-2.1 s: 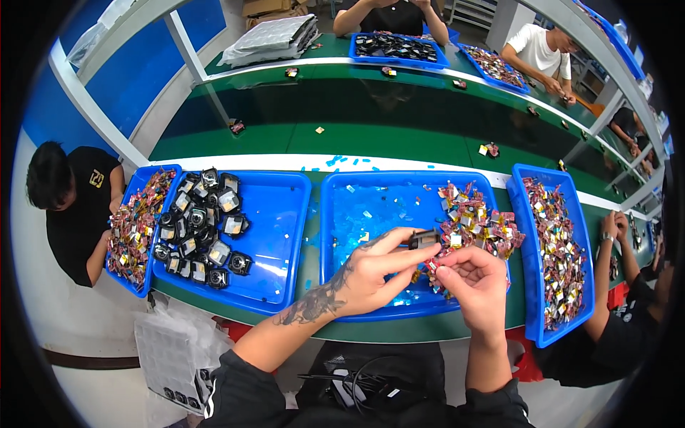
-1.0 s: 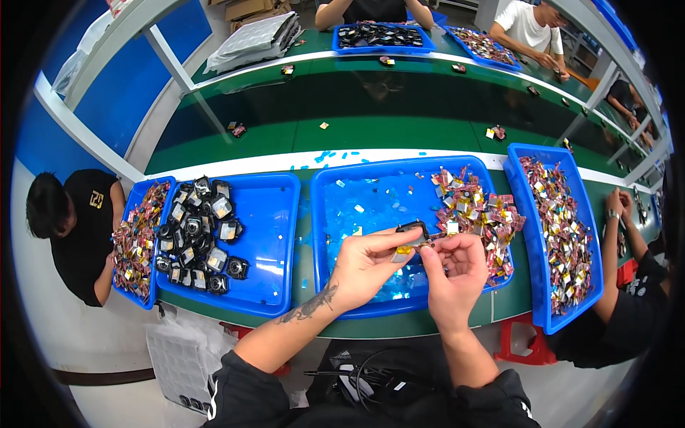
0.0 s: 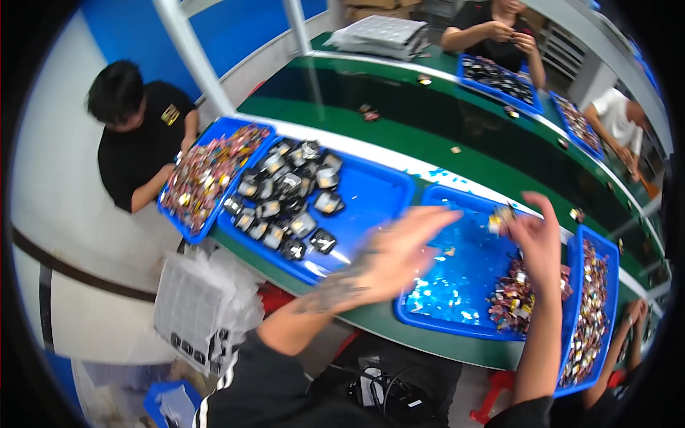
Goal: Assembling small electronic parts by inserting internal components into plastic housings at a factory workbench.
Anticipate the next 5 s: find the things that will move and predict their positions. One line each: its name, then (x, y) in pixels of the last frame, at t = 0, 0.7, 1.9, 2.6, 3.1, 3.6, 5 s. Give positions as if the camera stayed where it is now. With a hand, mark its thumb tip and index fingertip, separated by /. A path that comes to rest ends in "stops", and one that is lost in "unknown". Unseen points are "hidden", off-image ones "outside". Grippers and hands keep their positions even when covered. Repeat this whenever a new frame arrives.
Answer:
black housing with circuit board: (505, 219) (513, 171) (558, 194) stops
black plastic housing: (322, 242) (366, 214) (465, 230) (475, 254) (477, 259) (473, 257) (470, 263)
red circuit board with battery: hidden hidden (527, 243) (493, 285) (493, 295) (489, 290) (482, 294)
left hand: (423, 249)/(440, 215) (360, 211)/(366, 198) (481, 262)/(489, 239) (484, 288)/(484, 278) (480, 295)/(483, 287) (479, 291)/(480, 285) (480, 283)/(482, 282)
right hand: (509, 222)/(520, 198) (510, 187)/(512, 181) (529, 256)/(533, 253) (495, 277)/(500, 272) (492, 281)/(496, 279) (489, 281)/(499, 271) (490, 277)/(487, 261)

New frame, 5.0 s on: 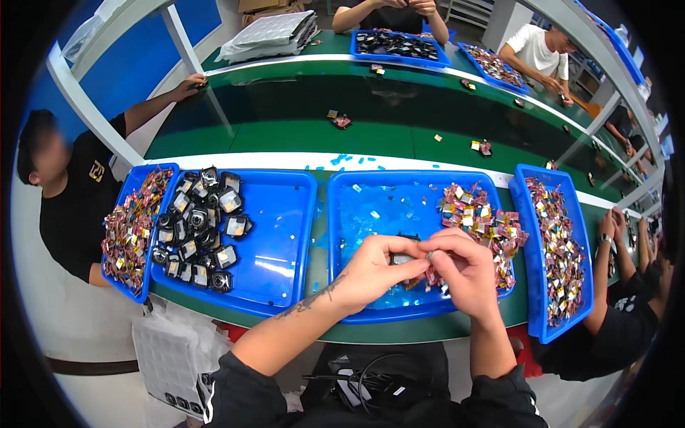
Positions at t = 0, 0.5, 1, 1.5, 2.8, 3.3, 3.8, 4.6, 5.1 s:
black plastic housing: (405, 248) (399, 233) (418, 236) (432, 233) (448, 249) (442, 263) (442, 269) (444, 248) (437, 245)
red circuit board with battery: (431, 274) (440, 261) (425, 252) (428, 265) (450, 279) (445, 285) (450, 280) (447, 263) (440, 256)
left hand: (425, 264)/(429, 260) (407, 238)/(406, 208) (416, 247)/(424, 220) (420, 254)/(427, 221) (421, 270)/(448, 253) (424, 286)/(436, 274) (427, 292)/(435, 285) (423, 272)/(436, 248) (427, 267)/(433, 227)
right hand: (435, 255)/(426, 239) (466, 258)/(469, 250) (433, 247)/(437, 240) (432, 249)/(435, 242) (442, 278)/(445, 267) (446, 284)/(446, 282) (452, 277)/(452, 283) (439, 267)/(460, 236) (435, 263)/(462, 226)

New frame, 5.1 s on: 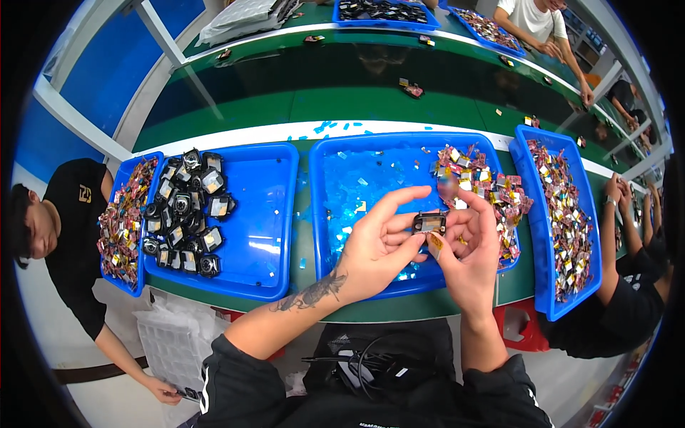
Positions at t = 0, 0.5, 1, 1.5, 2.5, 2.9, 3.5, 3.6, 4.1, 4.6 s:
black plastic housing: (430, 223) (376, 86) (385, 88) (404, 92) stops
red circuit board with battery: (435, 235) (371, 83) (381, 85) (403, 90) stops
black plastic housing: (221, 205) (214, 201) (208, 197) (380, 181) (398, 202) (395, 205) (391, 214) (398, 219) (405, 196) (420, 201)
red circuit board with battery: hidden hidden hidden (447, 159) (426, 236) (423, 232) (417, 240) (420, 246) (409, 215) (415, 227)
left hand: (424, 240)/(427, 195) (257, 209)/(250, 189) (228, 199)/(216, 193) (387, 177)/(379, 155) (421, 243)/(417, 229) (416, 241)/(413, 228) (415, 236)/(416, 233) (417, 242)/(421, 237) (395, 200)/(405, 172) (407, 218)/(414, 189)
right hand: (432, 235)/(460, 193) (389, 94)/(400, 76) (421, 81)/(421, 78) (451, 162)/(458, 159) (432, 228)/(437, 225) (426, 230)/(434, 225) (429, 230)/(421, 216) (423, 239)/(418, 228) (410, 224)/(413, 217) (425, 217)/(428, 211)

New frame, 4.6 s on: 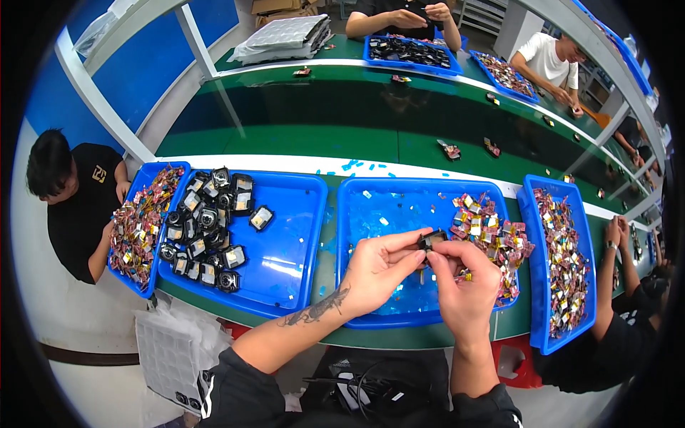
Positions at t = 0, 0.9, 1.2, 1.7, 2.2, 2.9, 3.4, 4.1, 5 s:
black plastic housing: (432, 241) (441, 252) (437, 239) (449, 263) (443, 258) (436, 251) (423, 248) (421, 146) (455, 145)
red circuit board with battery: (426, 263) (432, 272) (435, 265) (448, 286) (443, 266) (434, 258) (416, 255) (417, 144) (453, 143)
black plastic housing: (261, 218) (261, 218) (261, 218) (261, 218) (261, 218) (261, 218) (261, 218) (261, 215) (418, 224)
left hand: (420, 255)/(428, 230) (420, 263)/(432, 240) (417, 247)/(426, 222) (429, 284)/(444, 267) (429, 279)/(437, 267) (423, 267)/(432, 238) (418, 258)/(416, 224) (270, 221)/(263, 213) (416, 216)/(424, 202)
right hand: (435, 255)/(439, 250) (437, 257)/(457, 261) (443, 270)/(458, 257) (453, 280)/(452, 279) (436, 279)/(454, 260) (433, 266)/(456, 255) (427, 262)/(448, 239) (417, 148)/(435, 137) (488, 223)/(487, 219)

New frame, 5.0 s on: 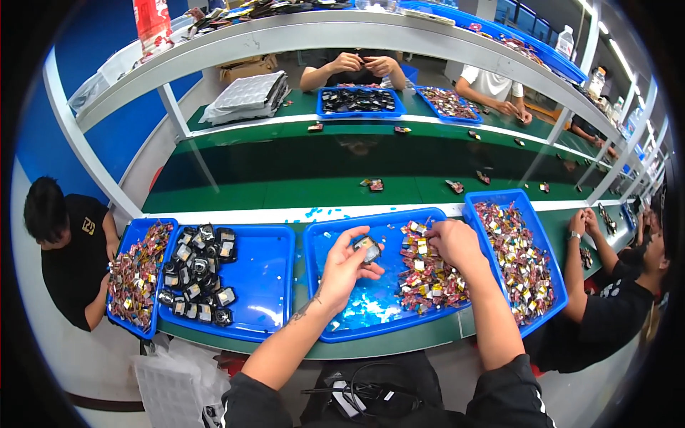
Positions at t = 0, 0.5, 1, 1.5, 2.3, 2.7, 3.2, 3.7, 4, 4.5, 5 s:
black plastic housing: (366, 250) (374, 267) (373, 268) (366, 261) (359, 258) (372, 255) (384, 256) (385, 258) (392, 264) (380, 258) (387, 274)
red circuit board with battery: (431, 234) (403, 279) (401, 284) (394, 275) (388, 269) (385, 271) (389, 280) (390, 275) (394, 286) (396, 278) (401, 281)
left hand: (365, 244)/(372, 233) (395, 289)/(396, 278) (396, 293)/(392, 285) (388, 281)/(385, 273) (380, 271)/(378, 268) (373, 266)/(372, 236) (382, 274)/(385, 242) (382, 276)/(385, 245) (383, 280)/(391, 248) (378, 275)/(395, 261) (388, 289)/(393, 283)
right hand: (436, 240)/(435, 237) (405, 274)/(407, 271) (401, 272)/(398, 278) (399, 264)/(394, 270) (390, 265)/(387, 261) (393, 272)/(388, 265) (388, 267)/(389, 260) (385, 269)/(388, 265) (392, 268)/(406, 255) (402, 279)/(402, 273) (406, 281)/(406, 274)

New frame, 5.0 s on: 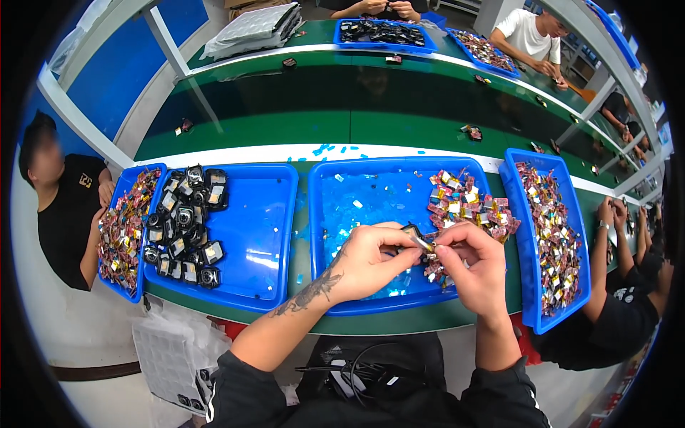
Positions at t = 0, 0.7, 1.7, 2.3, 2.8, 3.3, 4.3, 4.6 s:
black plastic housing: (414, 236) (414, 228) (414, 223) (401, 111) (427, 119) stops
red circuit board with battery: (430, 248) (428, 231) (418, 226) (396, 107) (427, 115) stops
black plastic housing: (212, 253) (212, 253) (212, 253) (236, 248) (269, 241) (395, 217) (384, 217) (386, 221)
left hand: (413, 256)/(420, 249) (415, 249)/(426, 209) (414, 235)/(412, 197) (238, 239)/(231, 220) (273, 213)/(275, 205) (385, 209)/(400, 201) (414, 243)/(415, 232) (416, 250)/(411, 243)
right hand: (438, 250)/(439, 241) (430, 242)/(446, 229) (424, 232)/(439, 204) (405, 113)/(412, 103) (326, 197)/(322, 187) (423, 244)/(428, 228) (432, 251)/(427, 243) (440, 226)/(436, 214)

